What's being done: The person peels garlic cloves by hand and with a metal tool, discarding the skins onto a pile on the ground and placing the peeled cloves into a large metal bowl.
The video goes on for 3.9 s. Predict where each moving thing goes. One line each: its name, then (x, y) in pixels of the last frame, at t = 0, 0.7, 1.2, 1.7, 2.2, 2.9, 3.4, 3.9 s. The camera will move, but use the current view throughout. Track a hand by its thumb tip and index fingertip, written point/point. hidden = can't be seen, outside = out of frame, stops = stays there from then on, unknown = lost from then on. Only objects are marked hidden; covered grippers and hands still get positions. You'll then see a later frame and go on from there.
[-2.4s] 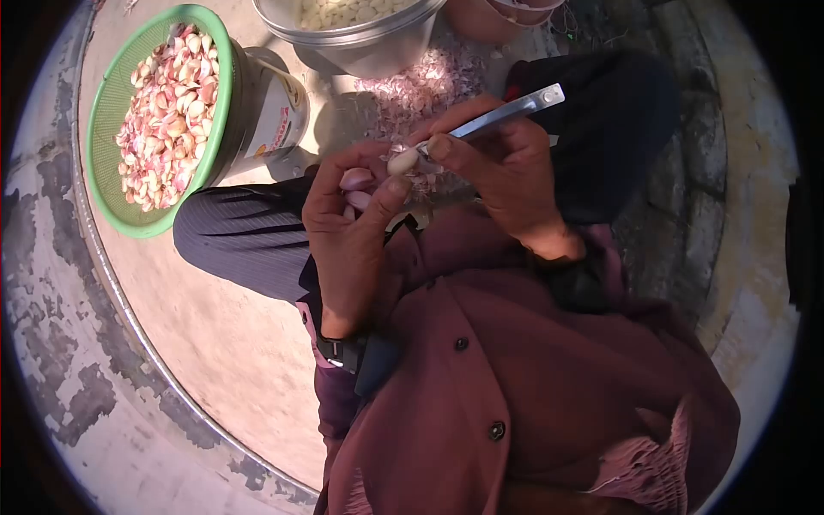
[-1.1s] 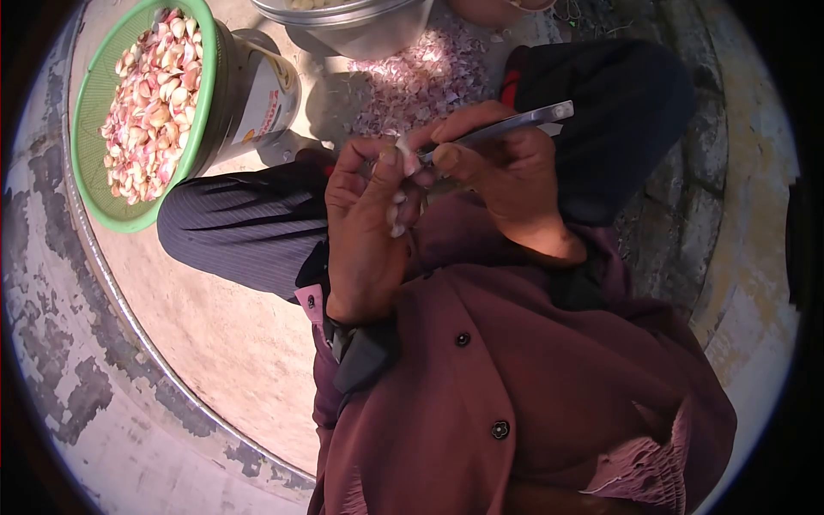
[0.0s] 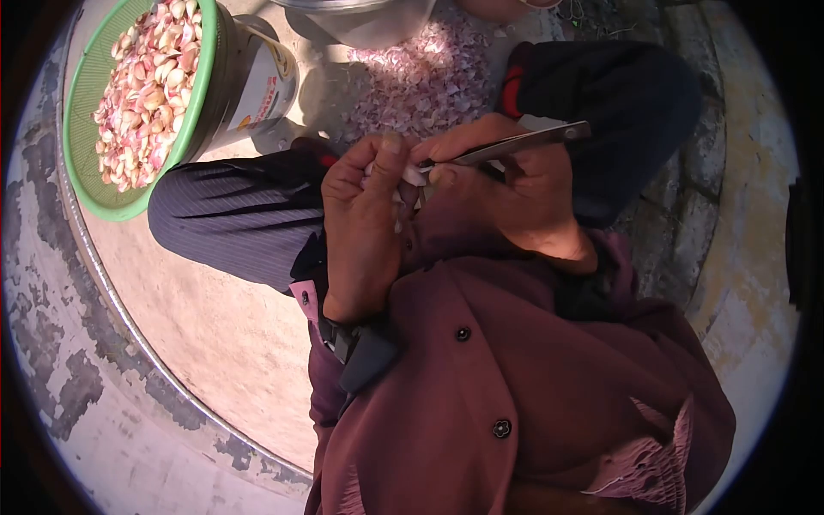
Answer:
metal peeling tweezers: (509, 147) (523, 103) (517, 123) (541, 89) (532, 106) (505, 114) (501, 197) (509, 163)
garlic clove: (411, 174) (400, 158) (437, 177) (422, 159) hidden hidden hidden hidden
garlic clove: hidden hidden hidden (397, 164) (387, 164) (373, 164) (404, 194) (414, 203)
left hand: (391, 137)/(417, 158) (385, 158)/(381, 145) (410, 154)/(424, 153) (435, 159)/(425, 139) unknown
right hand: (439, 186)/(438, 161) (477, 117)/(475, 100) (460, 158)/(465, 133) (503, 98)/(496, 84) (492, 122)/(487, 113) (452, 143)/(450, 121) (437, 221)/(440, 188) (445, 216)/(444, 191)

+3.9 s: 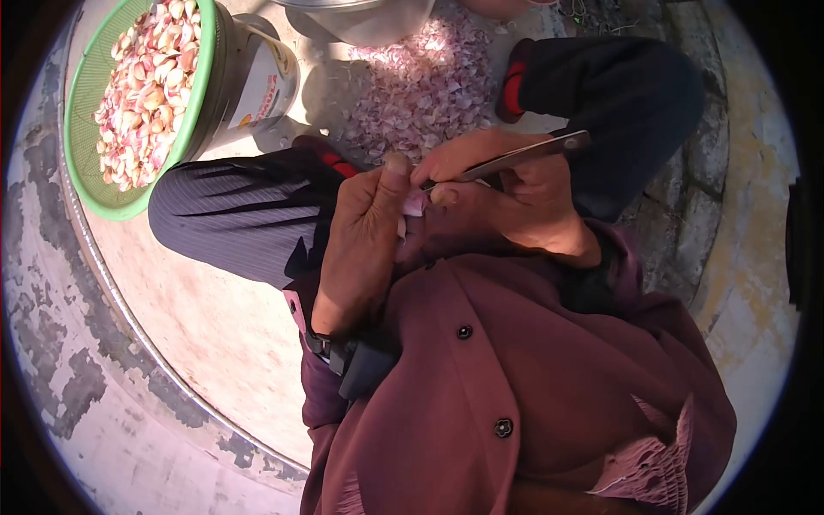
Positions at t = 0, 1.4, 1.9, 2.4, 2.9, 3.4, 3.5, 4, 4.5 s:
metal peeling tweezers: (507, 160) (487, 125) (474, 120) (482, 115) (485, 114) (494, 115) (488, 119) (496, 128) (486, 126)
garlic clove: (412, 201) (405, 175) (412, 173) (383, 157) (398, 149) (407, 154) (406, 154) (413, 159) (413, 168)
left hand: (389, 154)/(418, 206) (396, 166)/(394, 162) (385, 162)/(397, 154) (397, 164)/(389, 143) (403, 150)/(408, 142) (414, 167)/(416, 140) (413, 168)/(415, 137) (416, 173)/(420, 134) (415, 180)/(427, 135)
right hand: (442, 214)/(441, 188) (450, 157)/(438, 140) (459, 133)/(441, 135) (446, 131)/(439, 122) (432, 145)/(429, 129) (448, 149)/(440, 130) (438, 157)/(433, 136) (442, 168)/(438, 135) (437, 163)/(429, 147)

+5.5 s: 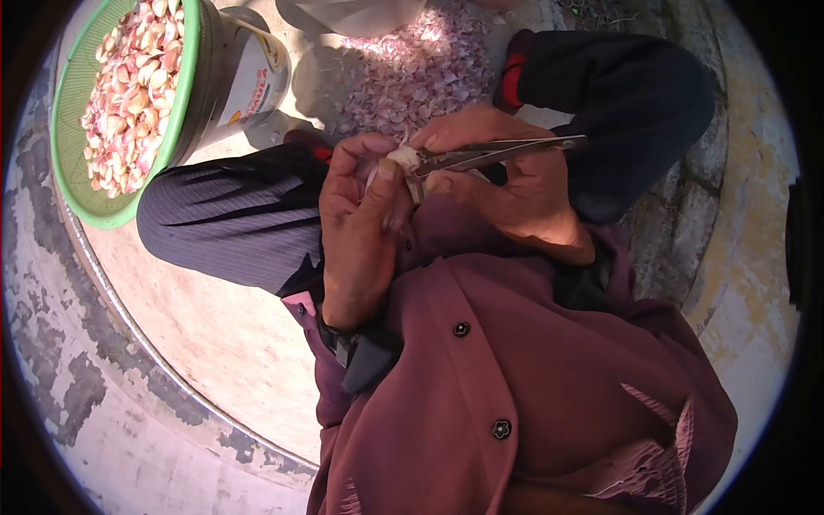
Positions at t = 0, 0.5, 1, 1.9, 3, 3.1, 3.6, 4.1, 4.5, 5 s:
metal peeling tweezers: (497, 152) (491, 176) (518, 105) (502, 131) (476, 137) (474, 124) (475, 105) (488, 114) (492, 129) (502, 137)
garlic clove: (403, 161) (403, 170) (402, 170) (415, 182) (183, 36) hidden hidden hidden hidden hidden
garlic clove: hidden hidden hidden hidden hidden hidden (332, 56) (383, 170) (394, 179) (403, 183)
left hand: (385, 166)/(385, 147) (399, 165)/(399, 153) (382, 166)/(393, 150) (386, 162)/(404, 164) (101, 53)/(208, 2) unknown
right hand: (435, 189)/(438, 147) (435, 192)/(429, 164) (464, 129)/(461, 106) (438, 170)/(442, 143) (466, 180)/(463, 173) (445, 166)/(439, 161) (445, 131)/(436, 120) (434, 160)/(429, 128) (438, 171)/(424, 149) (447, 185)/(445, 150)

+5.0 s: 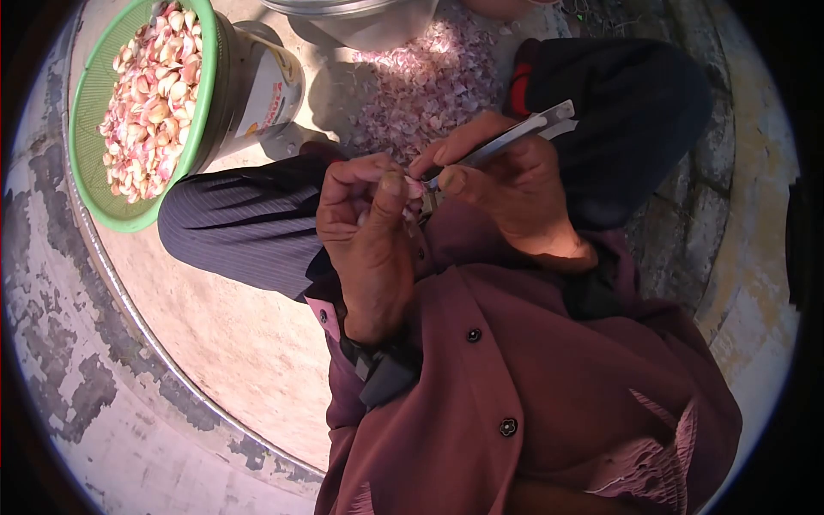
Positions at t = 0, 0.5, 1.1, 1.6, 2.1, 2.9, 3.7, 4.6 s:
metal peeling tweezers: (500, 142) (504, 140) (489, 135) (496, 127) (498, 138) (470, 176) (507, 147) (521, 142)
garlic clove: (411, 188) (417, 192) (401, 174) (406, 170) (424, 185) (401, 167) (419, 163) (420, 156)
left hand: (392, 177)/(380, 166) (398, 179)/(384, 171) (409, 173)/(404, 162) (393, 168)/(392, 164) (400, 183)/(408, 167) (379, 160)/(404, 160) (397, 163)/(401, 165) (395, 156)/(407, 161)
right hand: (450, 188)/(448, 156) (454, 187)/(453, 158) (443, 166)/(443, 151) (457, 146)/(450, 131) (476, 152)/(461, 145) (433, 219)/(430, 199) (453, 170)/(449, 144) (460, 166)/(464, 139)

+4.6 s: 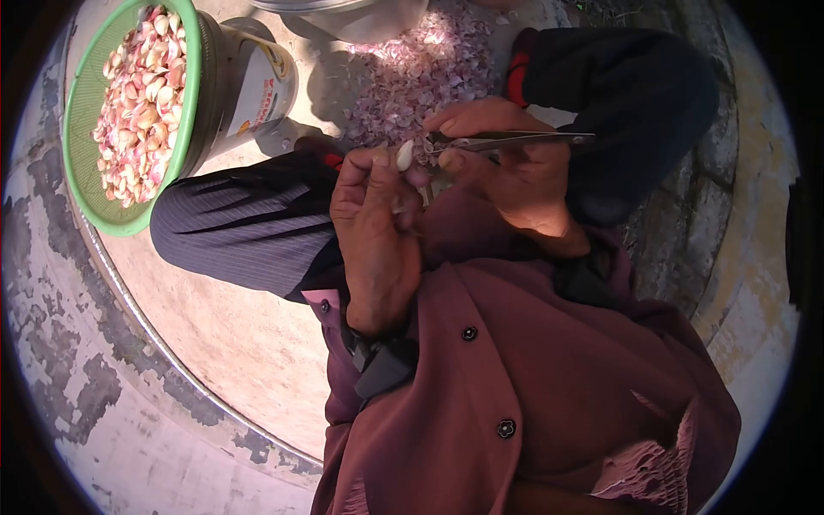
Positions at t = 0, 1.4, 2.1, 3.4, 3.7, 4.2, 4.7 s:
metal peeling tweezers: (510, 140) (509, 132) (543, 154) (540, 117) (511, 142) (508, 157) (524, 129)
garlic clove: hidden hidden (414, 168) (426, 180) (404, 147) (417, 166) (419, 194)
garlic clove: hidden hidden hidden (418, 232) (410, 199) (421, 228) (406, 250)
left hand: (378, 156)/(391, 161) outside (432, 188)/(418, 141) (408, 170)/(427, 164) (387, 143)/(399, 141) (409, 169)/(412, 165) (400, 193)/(413, 176)
right hand: (445, 166)/(448, 139) (464, 171)/(459, 146) (481, 186)/(475, 150) (487, 125)/(487, 111) (450, 166)/(455, 131) (459, 184)/(447, 158) (482, 145)/(476, 131)

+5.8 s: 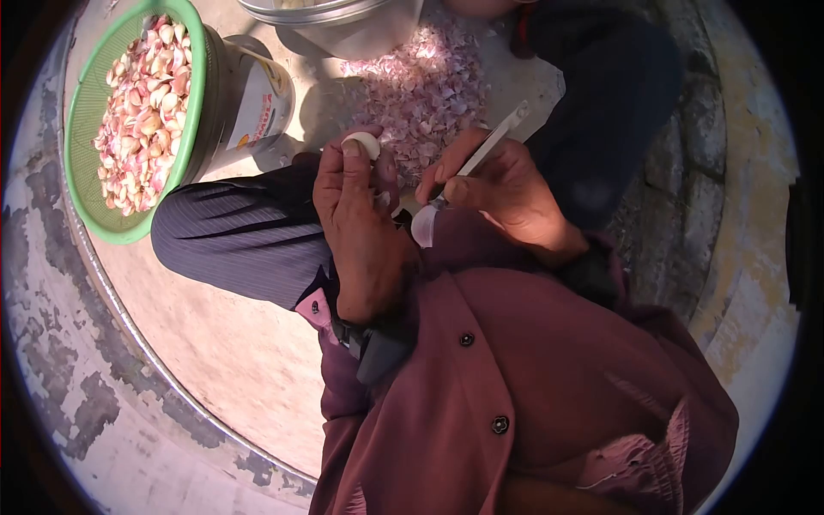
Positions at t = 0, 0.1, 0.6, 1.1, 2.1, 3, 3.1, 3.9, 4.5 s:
metal peeling tweezers: (482, 153) (478, 164) (494, 135) (496, 143) (497, 140) (504, 120) (506, 116) (497, 133) (464, 154)
garlic clove: (362, 145) (294, 92) hidden hidden hidden hidden hidden hidden hidden
garlic clove: (384, 200) (327, 164) (308, 44) (393, 185) (418, 171) (404, 170) (404, 167) (417, 164) (388, 145)
left hand: (349, 139)/(370, 139) (272, 92)/(299, 76) (301, 61)/(297, 34) (363, 173)/(373, 169) (417, 183)/(403, 161) (391, 176)/(395, 152) (395, 170)/(396, 147) (409, 171)/(408, 152) (367, 142)/(399, 139)
right hand: (455, 191)/(446, 175) (451, 212)/(444, 198) (470, 165)/(460, 158) (445, 177)/(439, 149) (457, 161)/(446, 142) (467, 134)/(458, 123) (464, 130)/(456, 114) (449, 155)/(442, 145) (448, 190)/(442, 183)

